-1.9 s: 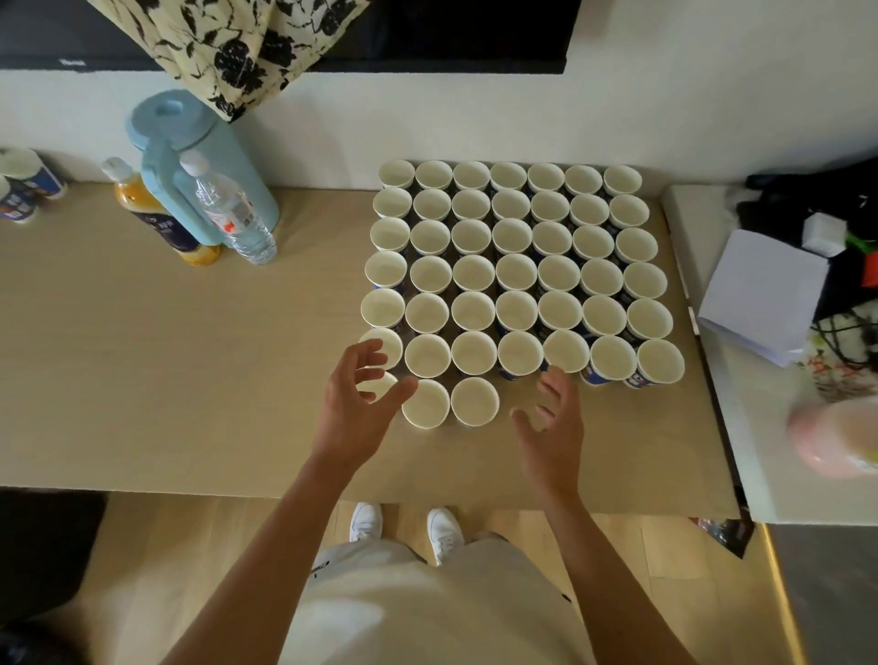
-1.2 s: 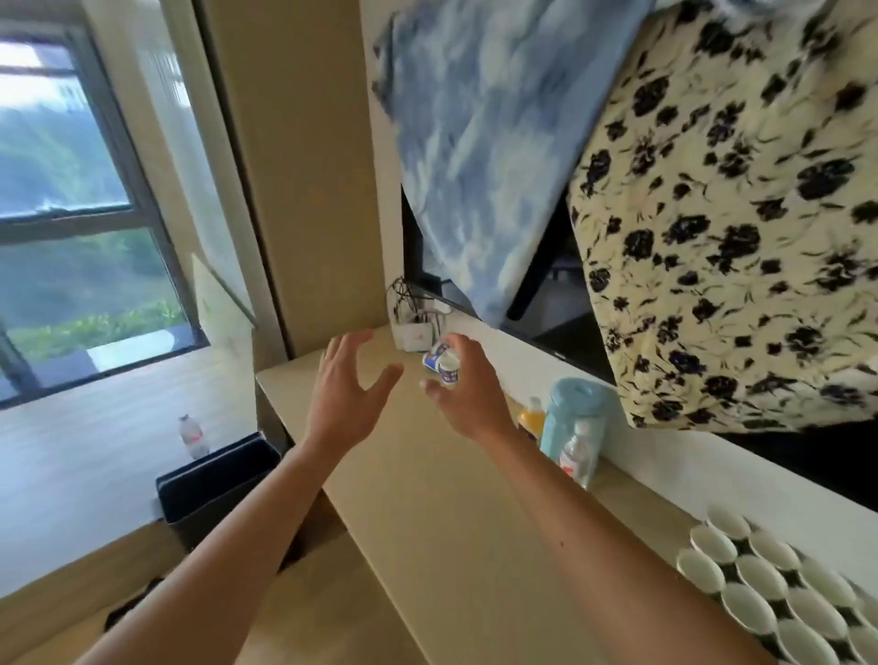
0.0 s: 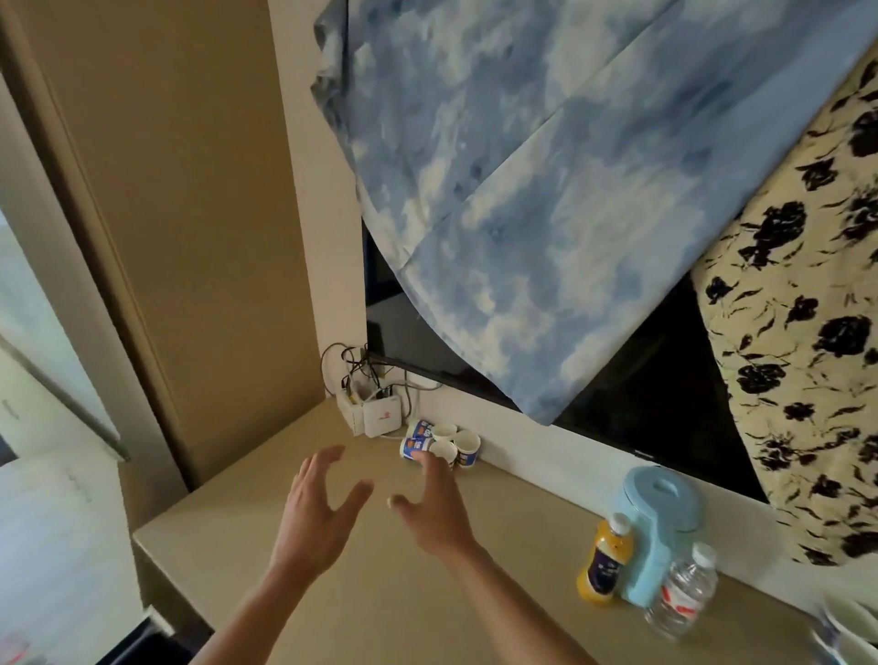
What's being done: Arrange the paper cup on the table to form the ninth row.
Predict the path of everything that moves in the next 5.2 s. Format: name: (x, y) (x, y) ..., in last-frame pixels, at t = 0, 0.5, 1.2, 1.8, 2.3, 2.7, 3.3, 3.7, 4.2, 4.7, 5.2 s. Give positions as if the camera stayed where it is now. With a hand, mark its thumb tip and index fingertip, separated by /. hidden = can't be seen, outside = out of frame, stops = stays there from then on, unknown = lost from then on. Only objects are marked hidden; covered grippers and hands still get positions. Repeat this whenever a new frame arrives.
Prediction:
blue and white paper cup: (442, 454) (442, 454) (444, 463) (392, 471) (347, 477) (351, 476) (453, 547) outside outside outside outside
blue and white paper cup: (414, 448) (414, 448) (414, 448) (414, 448) (407, 461) (413, 463) (508, 605) outside hidden hidden outside
left hand: (369, 481)/(345, 450) (358, 483)/(349, 463) (367, 495)/(363, 477) (399, 483)/(393, 457) (356, 489)/(348, 464) (359, 487)/(352, 463) (456, 576)/(455, 533) outside outside outside outside
right hand: (391, 495)/(412, 453) (396, 496)/(418, 473) (446, 473)/(449, 467) (400, 474)/(400, 474) (402, 461)/(410, 471) (406, 468)/(420, 469) (490, 605)/(535, 602) outside unknown

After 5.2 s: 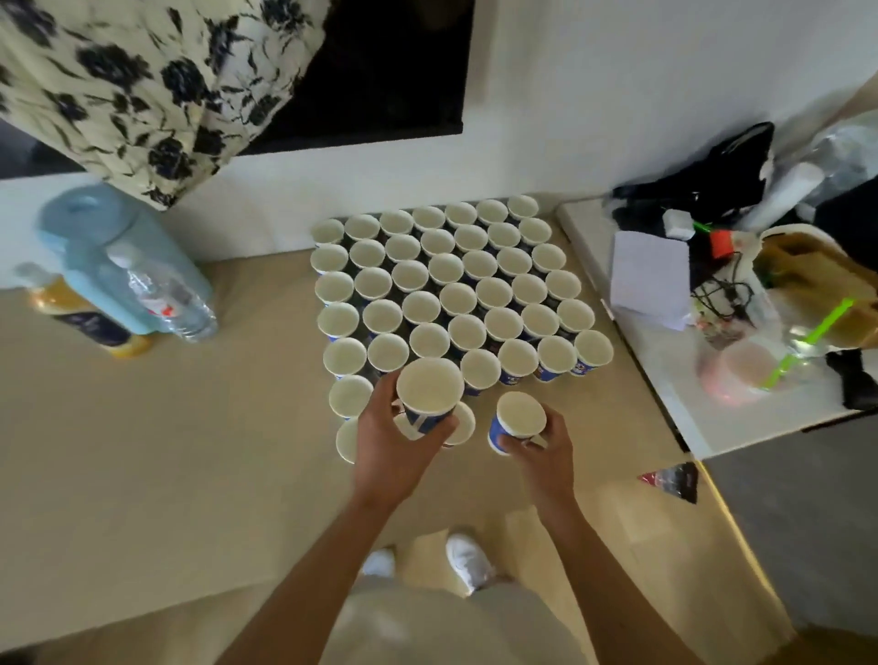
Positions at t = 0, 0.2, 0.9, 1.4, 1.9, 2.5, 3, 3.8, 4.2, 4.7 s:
blue and white paper cup: (428, 394) (441, 398) (457, 413) (463, 407) (553, 378) (539, 403) (530, 401) (549, 395) hidden hidden
left hand: (453, 418)/(421, 377) (472, 416)/(429, 378) (490, 423)/(443, 398) (497, 421)/(447, 393) (574, 404)/(547, 360) (535, 405)/(496, 366) (529, 404)/(493, 368) (472, 399)/(431, 372) (177, 542)/(114, 518) outside
right hand: (500, 440)/(526, 410) (503, 439)/(525, 409) (493, 440)/(506, 401) (507, 439)/(519, 394) (544, 420)/(562, 369) (530, 431)/(545, 392) (520, 427)/(535, 389) (532, 395)/(546, 354) (211, 502)/(223, 432) outside

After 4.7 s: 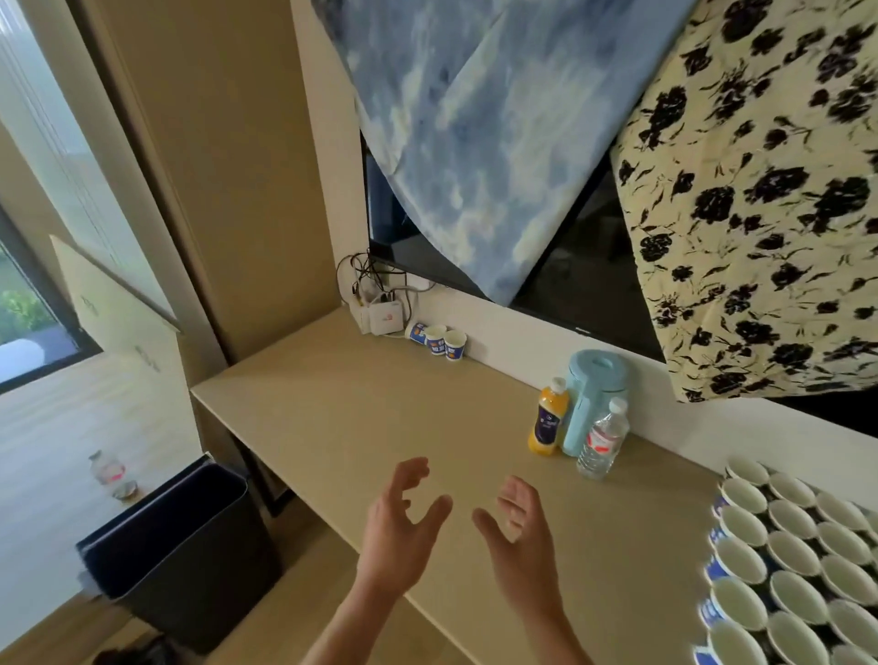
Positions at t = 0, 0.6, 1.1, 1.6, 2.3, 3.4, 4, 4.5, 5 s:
blue and white paper cup: (456, 344) (456, 344) (456, 344) (457, 342) (388, 330) (351, 336) (429, 367) (581, 567) outside
blue and white paper cup: (417, 332) (417, 332) (417, 332) (417, 332) (417, 332) (394, 338) (476, 386) outside outside
left hand: (448, 497)/(432, 463) (409, 373)/(402, 355) (390, 342)/(389, 337) (385, 352)/(383, 344) (395, 342)/(389, 326) (358, 342)/(349, 332) (433, 384)/(430, 357) (586, 611)/(592, 542) outside
right hand: (473, 513)/(501, 480) (436, 390)/(461, 376) (436, 349)/(474, 344) (444, 343)/(466, 340) (377, 326)/(397, 324) (384, 348)/(402, 334) (456, 394)/(495, 381) (622, 641)/outside outside

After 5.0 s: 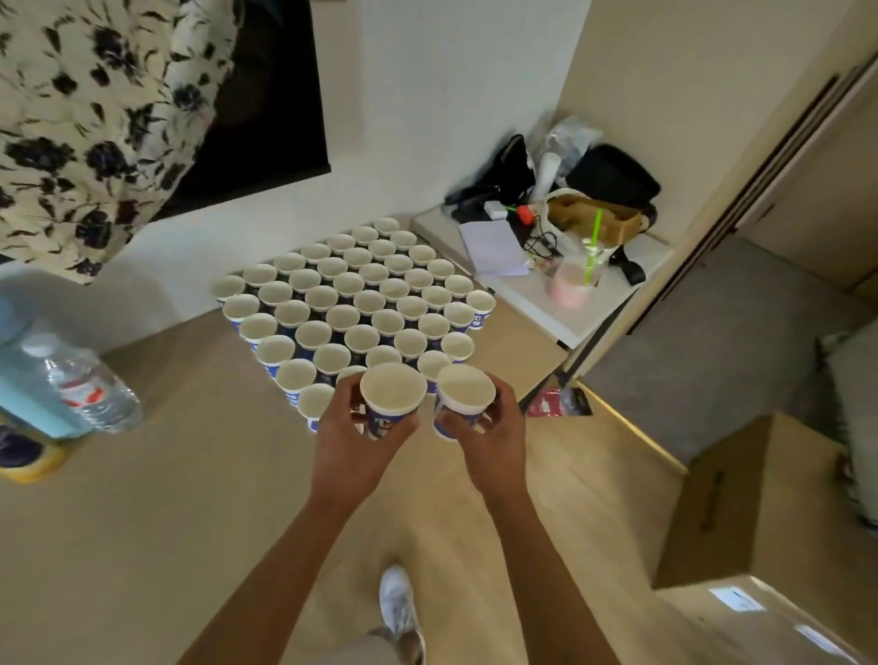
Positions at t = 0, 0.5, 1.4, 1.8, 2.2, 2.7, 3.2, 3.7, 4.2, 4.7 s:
blue and white paper cup: (391, 399) (449, 308) (478, 295) (477, 295) (489, 286) (523, 278) (508, 321) stops
blue and white paper cup: (462, 398) (507, 327) (484, 332) stops
left hand: (420, 417)/(378, 377) (469, 328)/(435, 303) (493, 301)/(448, 301) (493, 303)/(451, 302) (501, 302)/(466, 287) (526, 296)/(484, 276) (507, 306)/(466, 297) (497, 317)/(460, 306) (453, 341)/(405, 346) (166, 630)/(99, 652)
right hand: (443, 419)/(473, 378) (495, 341)/(511, 317) (483, 351)/(481, 325) (481, 352)/(477, 323) (504, 319)/(499, 288) (514, 308)/(517, 277) (502, 345)/(504, 321) (513, 345)/(511, 311) (456, 338)/(445, 309) (224, 562)/(202, 514)

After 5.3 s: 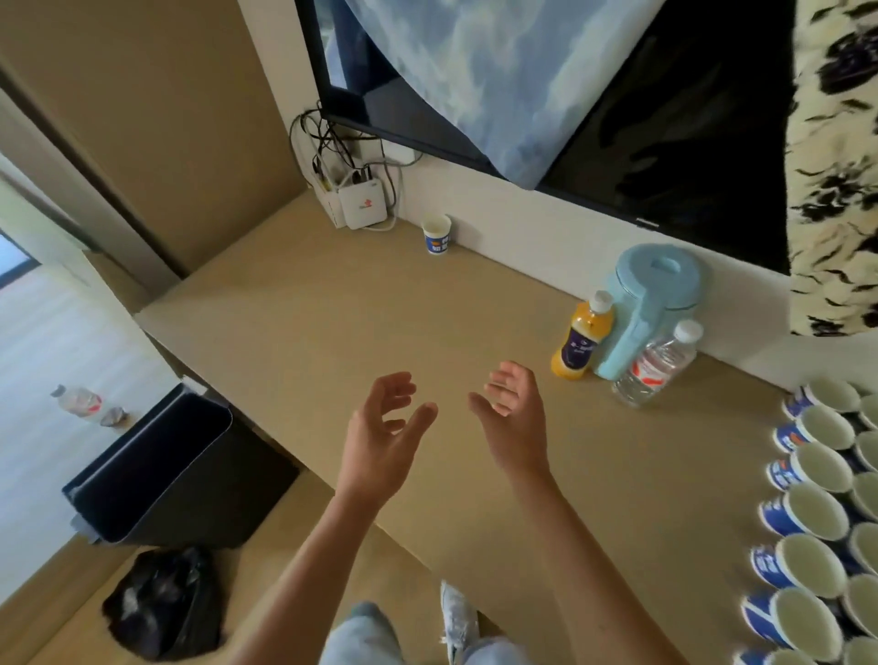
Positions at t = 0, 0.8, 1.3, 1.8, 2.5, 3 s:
blue and white paper cup: (436, 233) (436, 233) (441, 229) (554, 414) outside outside
left hand: (434, 400)/(414, 376) (350, 243)/(349, 236) (349, 239)/(348, 230) (506, 340)/(513, 319) outside outside
right hand: (469, 395)/(497, 364) (418, 240)/(463, 232) (423, 231)/(454, 228) (521, 401)/(581, 411) outside outside

